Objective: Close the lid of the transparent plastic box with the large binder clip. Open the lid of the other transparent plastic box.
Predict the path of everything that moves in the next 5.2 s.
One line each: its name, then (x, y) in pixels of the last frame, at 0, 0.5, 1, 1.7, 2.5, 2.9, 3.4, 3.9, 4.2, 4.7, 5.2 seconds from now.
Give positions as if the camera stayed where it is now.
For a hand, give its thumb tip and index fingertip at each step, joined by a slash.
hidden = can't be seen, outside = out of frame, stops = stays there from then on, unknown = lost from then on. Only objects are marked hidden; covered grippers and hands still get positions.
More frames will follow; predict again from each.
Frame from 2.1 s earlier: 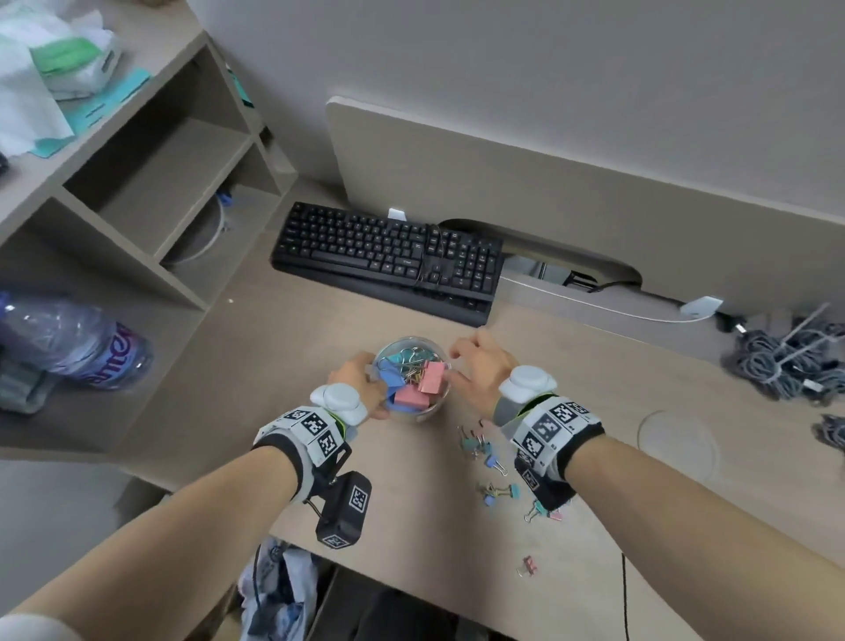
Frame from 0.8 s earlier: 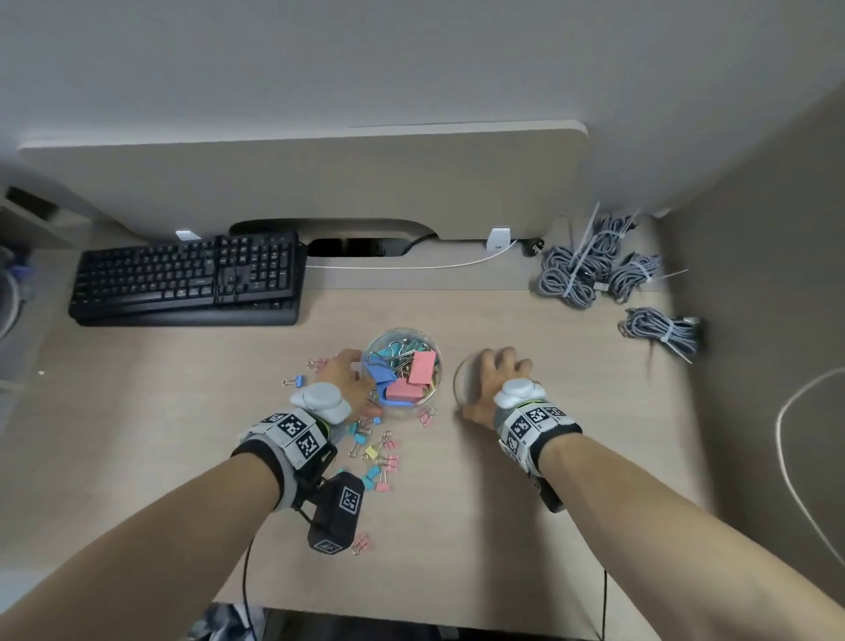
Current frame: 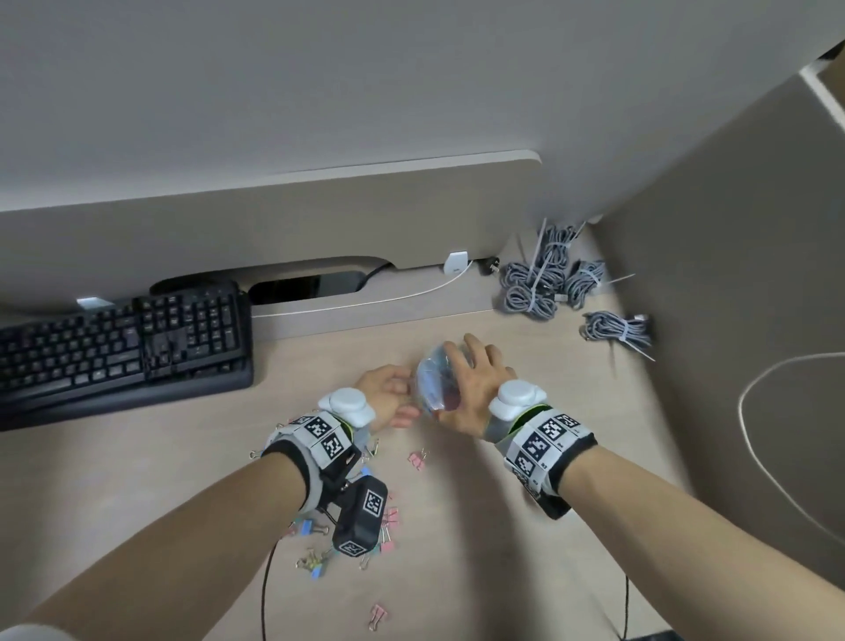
large transparent plastic box of large binder clips: (442, 381) (437, 385) (440, 381) (450, 374) (461, 366) (488, 374) (526, 388) (536, 398) stops
large round transparent lid: (448, 374) (439, 382) (446, 375) (468, 362) (482, 352) (508, 364) (534, 385) (543, 393) stops
small transparent plastic box: hidden hidden hidden hidden hidden hidden (567, 496) (552, 498) (494, 532) (430, 534) (385, 522)
small round transparent lid: hidden hidden hidden hidden hidden hidden (569, 493) (554, 493) (497, 526) (436, 524) (393, 512)
left hand: (403, 403)/(417, 387) (402, 415)/(414, 387) (399, 371)/(406, 388) (430, 345)/(430, 368) (439, 331)/(444, 349) (461, 349)/(463, 365) (454, 402)/(438, 404) (436, 445)/(423, 431) (404, 498)/(395, 471) (369, 537)/(369, 482) (391, 569)/(387, 501)
right hand: (435, 416)/(446, 347) (436, 423)/(434, 349) (422, 413)/(449, 334) (438, 388)/(477, 315) (449, 380)/(488, 303) (477, 370)/(513, 313) (508, 421)/(532, 347) (544, 484)/(572, 469) (508, 515)/(522, 493) (423, 529)/(454, 505) (375, 533)/(400, 485)

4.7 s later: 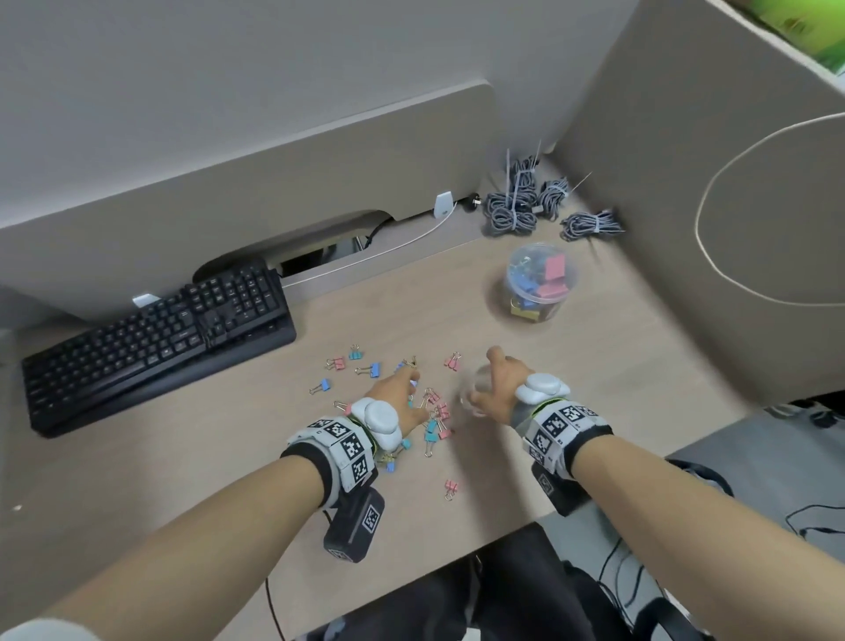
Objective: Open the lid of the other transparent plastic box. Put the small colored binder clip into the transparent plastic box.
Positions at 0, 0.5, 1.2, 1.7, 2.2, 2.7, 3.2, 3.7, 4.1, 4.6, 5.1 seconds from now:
small transparent plastic box: (478, 393) (440, 377) (325, 399) (312, 416) (302, 425) (300, 440) (326, 419) (361, 383) (352, 379) (302, 410) (263, 435)
small round transparent lid: (481, 387) (443, 372) (475, 371) (492, 371) stops
left hand: (428, 410)/(416, 375) (453, 416)/(436, 376) (353, 416)/(322, 402) (343, 432)/(301, 417) (329, 443)/(290, 423) (328, 452)/(288, 436) (356, 437)/(318, 417) (379, 408)/(358, 374) (362, 402)/(346, 369) (316, 436)/(291, 404) (284, 458)/(247, 427)
right hand: (471, 392)/(491, 373) (434, 385)/(444, 356) (451, 393)/(459, 360) (446, 475)/(421, 459) (416, 393)/(435, 360) (395, 409)/(384, 376) (409, 381)/(399, 388) (380, 375)/(370, 375) (365, 378)/(361, 384) (376, 390)/(378, 349) (349, 381)/(337, 366)

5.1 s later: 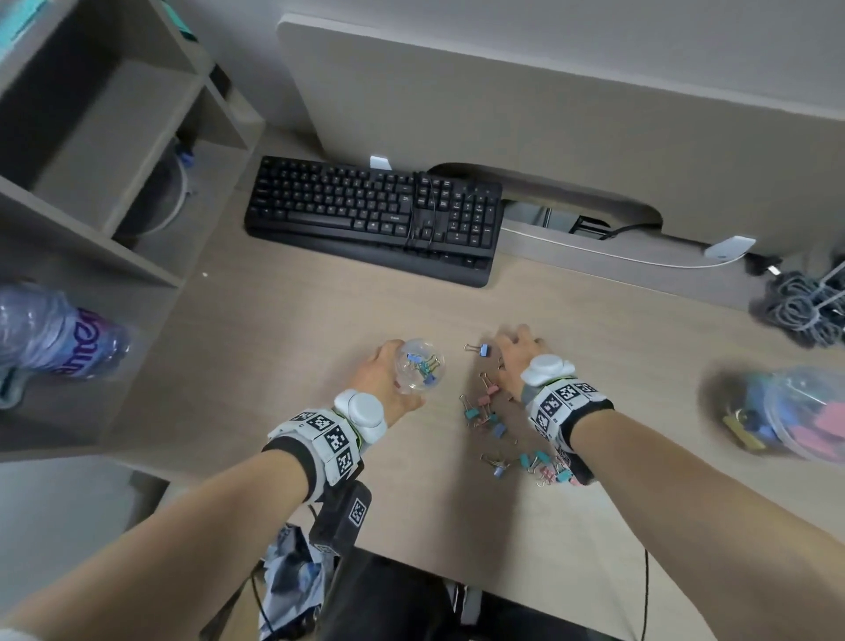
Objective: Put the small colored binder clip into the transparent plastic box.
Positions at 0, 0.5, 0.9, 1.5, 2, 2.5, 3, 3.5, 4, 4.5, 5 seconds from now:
small transparent plastic box: (419, 366) (454, 371) (480, 375) (455, 389) (454, 389) (464, 391) (458, 394) (473, 391) (498, 386) (470, 387) (451, 395)
left hand: (423, 399)/(406, 345) (449, 404)/(440, 354) (486, 406)/(479, 359) (455, 423)/(445, 370) (452, 423)/(443, 374) (463, 424)/(454, 372) (457, 429)/(447, 376) (477, 425)/(463, 374) (504, 426)/(498, 369) (475, 421)/(462, 370) (453, 429)/(443, 374)
right hand: (509, 364)/(505, 340) (527, 374)/(521, 370) (499, 374)/(498, 357) (518, 415)/(544, 367) (546, 401)/(539, 379) (558, 411)/(553, 404) (535, 412)/(519, 381) (539, 387)/(539, 379) (512, 391)/(505, 371) (528, 452)/(540, 399) (545, 437)/(529, 412)

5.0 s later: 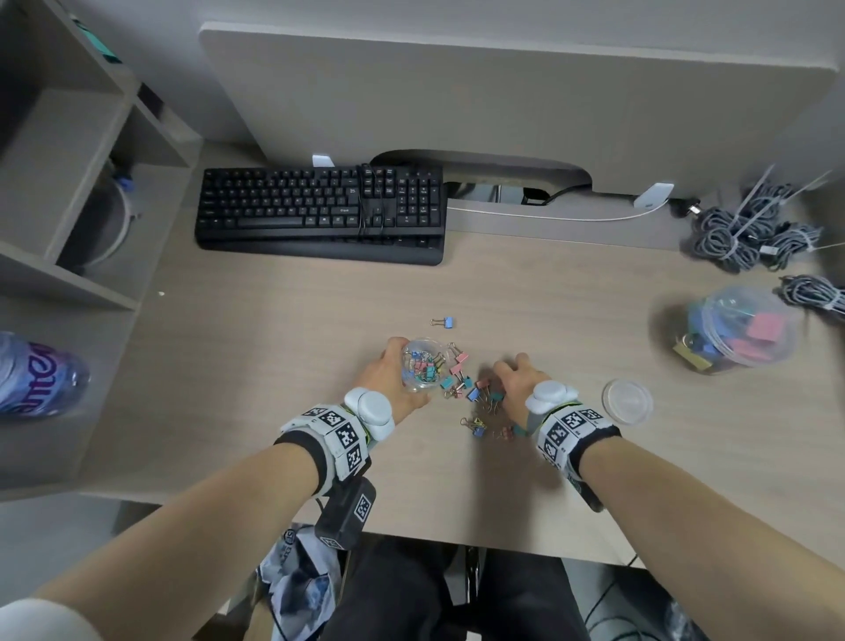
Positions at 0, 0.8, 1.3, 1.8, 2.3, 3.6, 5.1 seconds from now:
small transparent plastic box: (422, 365) (448, 360) (445, 368) (435, 371) (438, 373) (427, 364) (418, 358)
bunch of small colored binder clips: (481, 398) (481, 398) (481, 398) (481, 398) (481, 398) (481, 398) (411, 358)
left hand: (429, 396)/(412, 347) (466, 389)/(446, 341) (449, 400)/(434, 347) (441, 406)/(424, 352) (446, 404)/(428, 352) (438, 394)/(416, 344) (435, 387)/(415, 342)
right hand: (518, 392)/(500, 373) (459, 352)/(453, 333) (520, 398)/(540, 392) (512, 414)/(504, 387) (518, 403)/(516, 397) (505, 392)/(522, 372) (423, 340)/(415, 338)

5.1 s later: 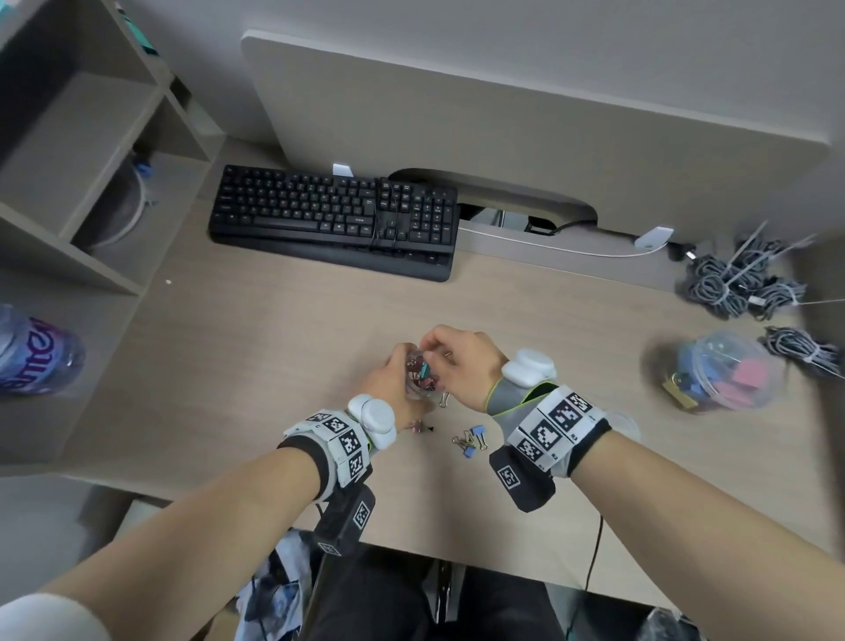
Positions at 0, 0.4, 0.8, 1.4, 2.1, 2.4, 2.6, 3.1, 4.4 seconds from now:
small transparent plastic box: (421, 371) (386, 371) (348, 381) (365, 431) (412, 440) (425, 443) (425, 445) (424, 450) (406, 442)
bunch of small colored binder clips: (424, 371) (381, 369) (342, 381) (364, 438) (420, 451) (435, 455) (434, 457) (433, 462) (411, 452)
left hand: (435, 401)/(419, 355) (396, 400)/(373, 349) (363, 410)/(332, 364) (387, 458)/(346, 416) (432, 470)/(391, 423) (445, 474)/(406, 426) (444, 476)/(405, 428) (443, 481)/(402, 431) (431, 469)/(393, 425)
right hand: (430, 354)/(422, 352) (456, 326)/(434, 324) (435, 359)/(428, 350) (434, 420)/(414, 417) (494, 425)/(475, 403) (494, 446)/(473, 412) (479, 466)/(464, 426) (491, 424)/(478, 405) (408, 432)/(412, 425)

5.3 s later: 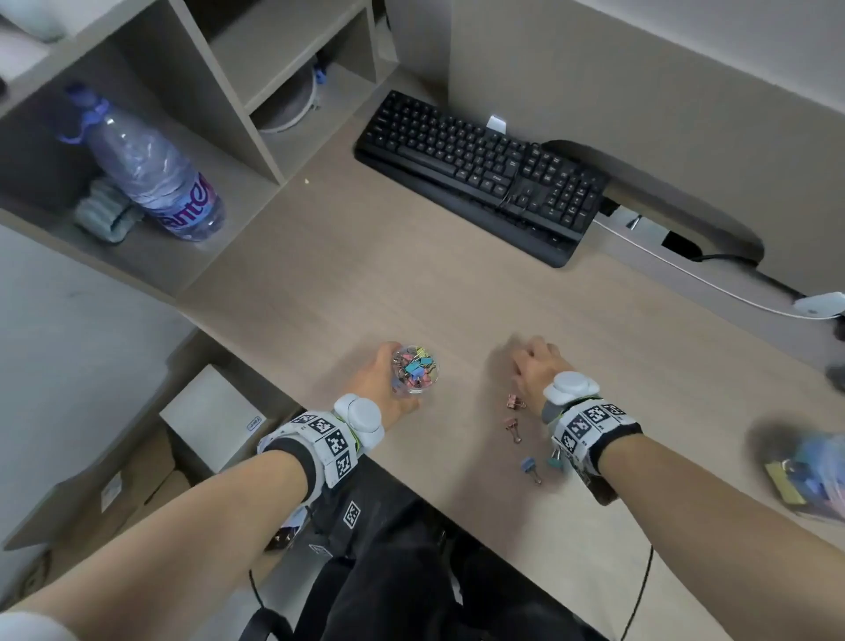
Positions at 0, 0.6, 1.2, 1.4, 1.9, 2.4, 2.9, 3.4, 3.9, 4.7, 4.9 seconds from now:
small transparent plastic box: (413, 369) (444, 367) (459, 375) (466, 378) (476, 385) (499, 387) (510, 380) (472, 381) (453, 389) (494, 395) (498, 401)
bunch of small colored binder clips: (413, 367) (444, 366) (459, 374) (466, 377) (476, 384) (499, 386) (510, 378) (472, 380) (453, 386) (494, 393) (498, 399)
left hand: (419, 402)/(399, 348) (448, 401)/(432, 345) (465, 410)/(447, 356) (471, 412)/(453, 358) (486, 422)/(462, 365) (507, 420)/(485, 366) (537, 417)/(503, 362) (481, 420)/(462, 364) (462, 426)/(442, 370) (508, 435)/(489, 376) (511, 443)/(490, 383)
right hand: (514, 373)/(515, 363) (524, 405)/(529, 364) (554, 427)/(555, 381) (550, 423)/(541, 388) (563, 414)/(546, 387) (568, 386)/(572, 384) (539, 366)/(532, 348) (532, 408)/(535, 377) (515, 416)/(498, 396) (522, 383)/(518, 368) (548, 403)/(545, 390)

